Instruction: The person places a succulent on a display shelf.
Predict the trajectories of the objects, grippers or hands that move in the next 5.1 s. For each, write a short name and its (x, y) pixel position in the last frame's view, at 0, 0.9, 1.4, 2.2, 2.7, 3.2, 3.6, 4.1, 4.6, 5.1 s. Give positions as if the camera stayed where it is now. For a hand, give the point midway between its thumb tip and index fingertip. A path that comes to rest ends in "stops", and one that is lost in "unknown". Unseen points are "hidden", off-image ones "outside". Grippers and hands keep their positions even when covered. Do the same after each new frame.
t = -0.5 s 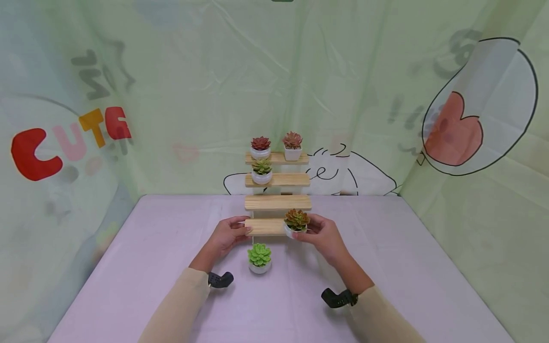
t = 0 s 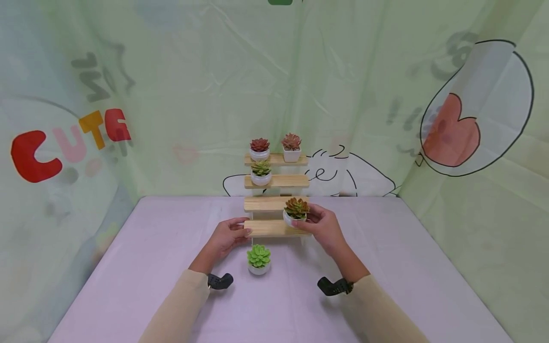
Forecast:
reddish-green succulent in round white pot: (295, 212) (294, 190) (295, 180) (293, 172) stops
right hand: (309, 212) (307, 190) (308, 181) (304, 174) (304, 172) (305, 172) (308, 176) (308, 193) (295, 223) (286, 243)

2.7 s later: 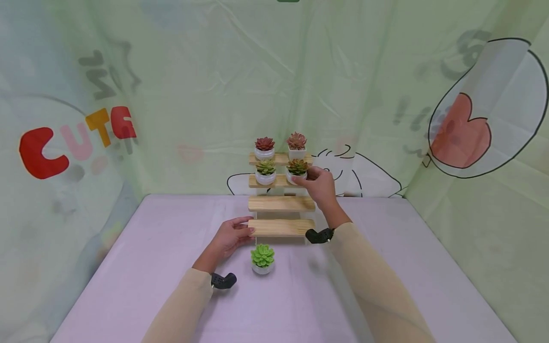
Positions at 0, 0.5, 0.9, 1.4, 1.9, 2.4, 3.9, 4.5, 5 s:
right hand: (309, 172) (310, 171) (314, 176) (313, 193) (299, 223) (290, 243) (273, 259) (274, 259) (276, 251)

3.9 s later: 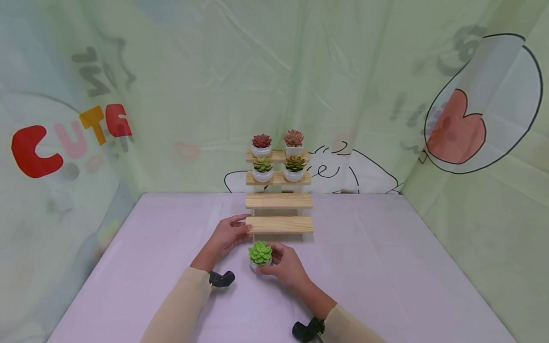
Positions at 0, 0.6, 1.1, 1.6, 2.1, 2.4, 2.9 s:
bright green succulent in round white pot: (260, 256) (260, 256) (262, 249) (264, 234) (265, 212) (264, 203) (265, 196)
right hand: (271, 257) (271, 256) (274, 248) (277, 233) (277, 211) (276, 204) (277, 197)

